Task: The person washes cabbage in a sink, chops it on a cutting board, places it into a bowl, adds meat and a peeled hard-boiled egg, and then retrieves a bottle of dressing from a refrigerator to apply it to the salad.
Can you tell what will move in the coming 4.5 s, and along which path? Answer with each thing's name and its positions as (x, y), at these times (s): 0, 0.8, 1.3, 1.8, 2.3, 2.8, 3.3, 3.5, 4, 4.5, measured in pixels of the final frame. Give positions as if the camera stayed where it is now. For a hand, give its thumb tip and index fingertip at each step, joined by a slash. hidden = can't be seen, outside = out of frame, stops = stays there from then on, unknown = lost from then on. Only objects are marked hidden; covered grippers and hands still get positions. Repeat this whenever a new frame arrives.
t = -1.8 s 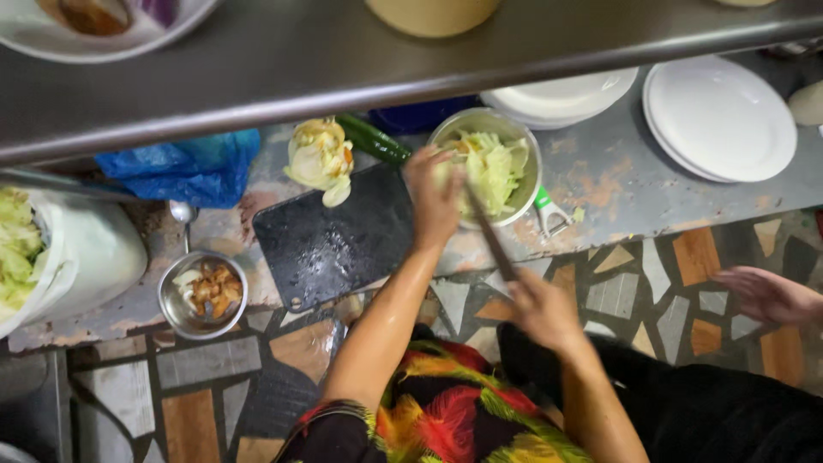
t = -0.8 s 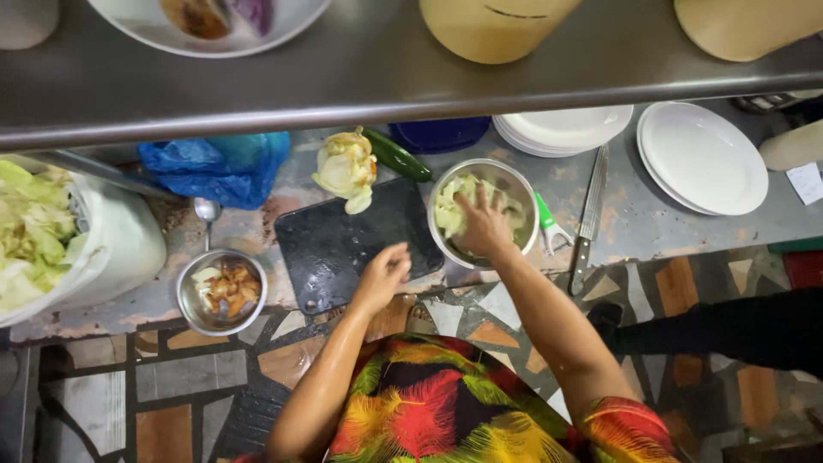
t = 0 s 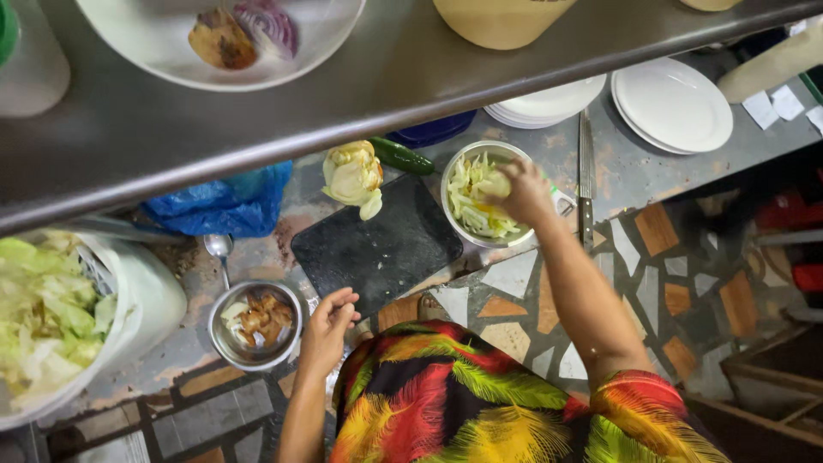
left hand: (350, 306)/(351, 290) (340, 315)/(344, 299) (450, 282)/(446, 269) (473, 311)/(465, 298) (442, 314)/(438, 300) (430, 319)/(428, 305) (418, 332)/(414, 319) (413, 333)/(410, 319) (426, 324)/(422, 310) (421, 326)/(418, 314)
right hand: (484, 207)/(493, 165) (492, 181)/(504, 151) (477, 198)/(461, 172) (499, 197)/(487, 176) (493, 228)/(461, 193) (491, 203)/(478, 165) (467, 223)/(475, 174) (488, 200)/(484, 158) (478, 191)/(492, 162) (487, 192)/(486, 154)

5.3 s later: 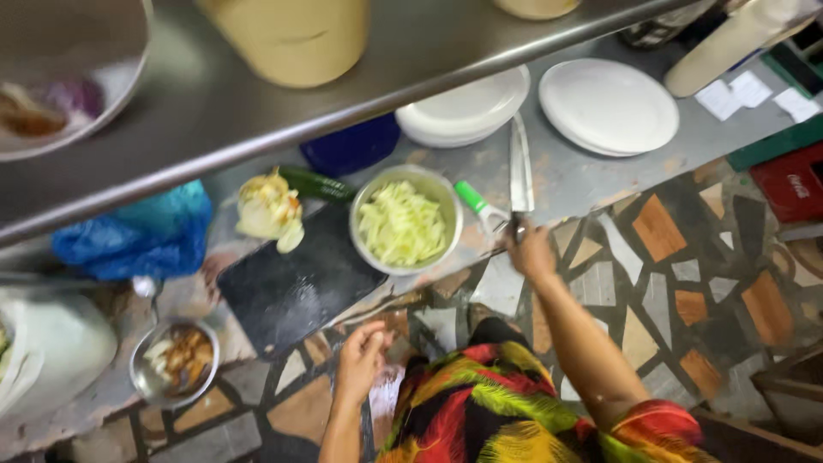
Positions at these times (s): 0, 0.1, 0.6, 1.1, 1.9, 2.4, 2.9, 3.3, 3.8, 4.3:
kitchen knife with dark handle: (521, 183) (526, 175) (570, 144) (570, 144) (570, 144) (570, 144) (587, 142) (603, 140) (596, 129) (608, 123)
square foil-lined paper tray: hidden hidden hidden hidden hidden hidden outside (540, 195) (554, 173) (561, 163)
left hand: (381, 335)/(384, 324) (402, 318)/(406, 310) outside outside unknown
right hand: (507, 236)/(524, 216) (513, 233)/(525, 214) (612, 203)/(616, 198) outside unknown

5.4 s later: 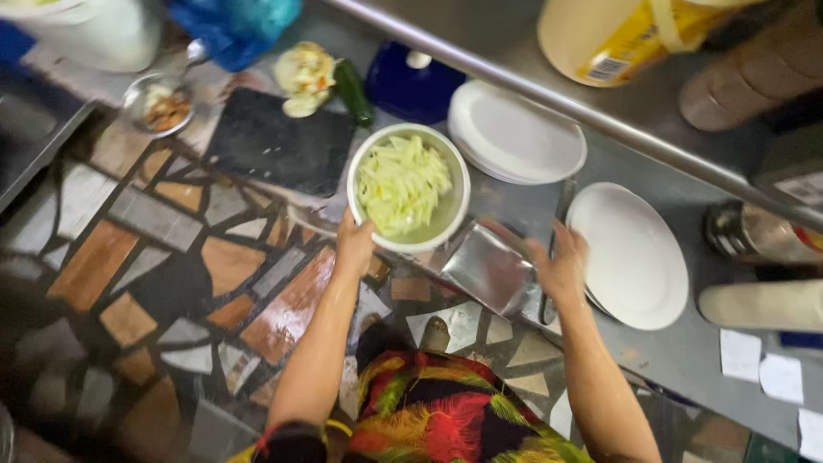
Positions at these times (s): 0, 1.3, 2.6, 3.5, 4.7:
large steel mixing bowl: (409, 186) (528, 207) (535, 195) (521, 199) (524, 181)
chopped cabbage salad: (403, 184) (495, 250) (483, 257) stops
left hand: (375, 220)/(373, 201) (459, 223)/(488, 198) (469, 213)/(491, 188) (455, 212)/(473, 185) (461, 199)/(477, 162)
right hand: (527, 248)/(550, 226) (492, 290)/(507, 261) (485, 269)/(498, 248) (500, 265)/(518, 242) (509, 263)/(506, 261)

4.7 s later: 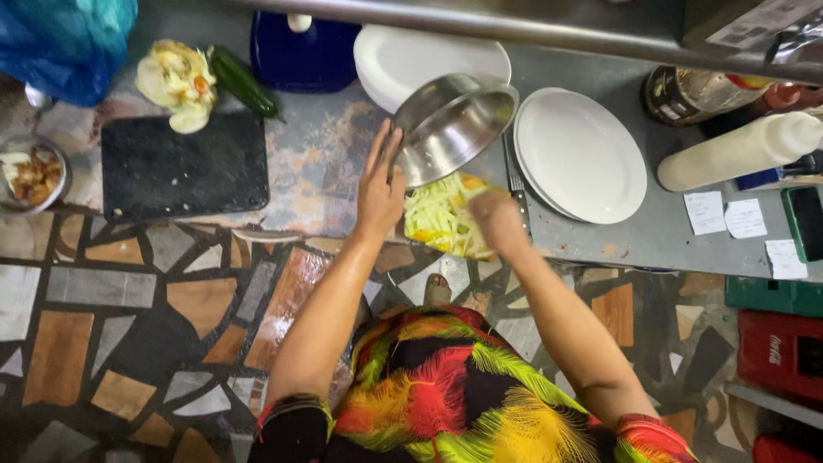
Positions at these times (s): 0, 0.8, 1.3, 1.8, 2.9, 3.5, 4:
large steel mixing bowl: (453, 129) (480, 160) (317, 154) (289, 144) stops
chopped cabbage salad: (445, 216) (452, 237) (452, 214) (451, 219) (457, 217) stops
left hand: (397, 170)/(397, 127) (419, 195)/(430, 151) (295, 205)/(276, 177) (314, 233)/(306, 227) (426, 216)/(425, 188) (442, 220)/(434, 188) (446, 228)/(451, 220)
right hand: (469, 214)/(466, 213) (467, 186)/(473, 174) (471, 248)/(468, 236) (488, 227)/(494, 214) (485, 220)/(487, 210) (478, 235)/(482, 226) (476, 231)/(478, 221)

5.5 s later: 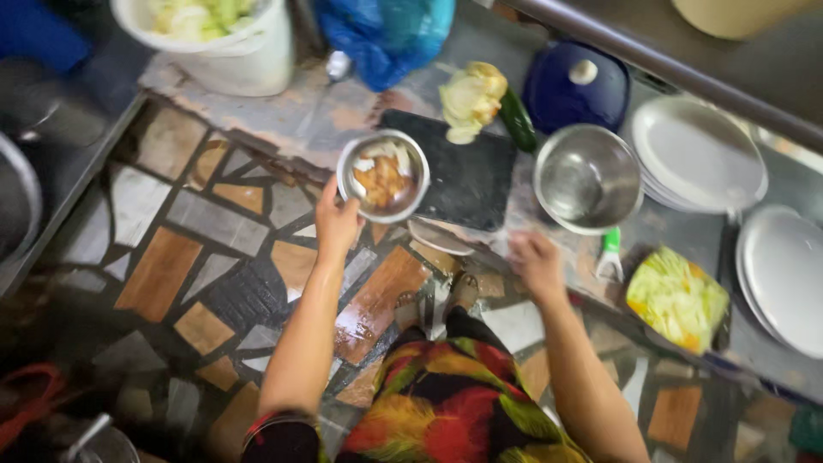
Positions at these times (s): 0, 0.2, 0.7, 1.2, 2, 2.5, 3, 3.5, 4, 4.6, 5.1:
small steel bowl of meat: (383, 175) (431, 224) (459, 236) (370, 145) (343, 119) stops
white hard-boiled egg: (583, 72) (583, 72) (583, 72) (583, 72) (583, 72) (577, 72) (571, 72) (532, 241) (516, 255) (272, 162) outside
small pale food scrap: hidden hidden (482, 222) (489, 236) (457, 255) hidden hidden hidden hidden hidden hidden
left hand: (353, 197)/(343, 169) (390, 228)/(390, 198) (421, 238)/(424, 210) (346, 155)/(340, 144) (448, 255)/(452, 247) (209, 4)/outside (434, 271)/(436, 255) (442, 256)/(442, 245) (370, 282)/(376, 270) (271, 180)/(268, 137) outside
right hand: (520, 236)/(516, 233) (476, 217)/(469, 188) (491, 230)/(492, 222) (490, 238)/(491, 231) (450, 264)/(452, 259) (506, 236)/(505, 231) (570, 82)/(571, 71) (522, 248)/(535, 223) (504, 256)/(524, 240) (308, 145)/(296, 138) outside

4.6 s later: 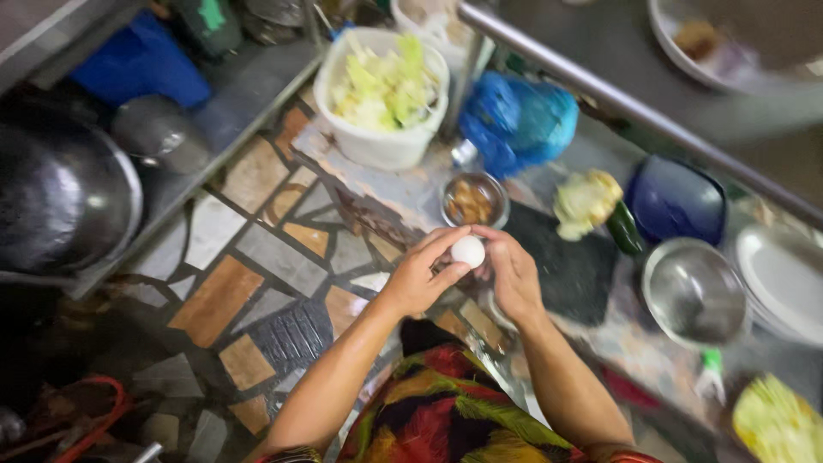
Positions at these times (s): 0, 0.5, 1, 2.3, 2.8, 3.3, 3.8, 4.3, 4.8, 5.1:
white hard-boiled egg: (468, 251) (368, 82) (360, 22) (337, 4) (349, 14) (342, 7) (361, 32) (376, 37) (363, 20) (353, 7)
left hand: (464, 266)/(465, 228) (383, 95)/(380, 79) (382, 55)/(396, 56) (382, 43)/(385, 53) (381, 31)/(386, 49) (384, 34)/(388, 62) (386, 51)/(388, 70) (389, 40)/(389, 59) (386, 42)/(392, 64) (379, 27)/(386, 53)
right hand: (493, 238)/(474, 227) (394, 85)/(386, 91) (385, 48)/(386, 40) (368, 48)/(372, 45) (394, 65)/(387, 46) (369, 37)/(375, 30) (386, 64)/(389, 60) (386, 68)/(394, 70) (379, 53)/(390, 48) (381, 44)/(383, 39)

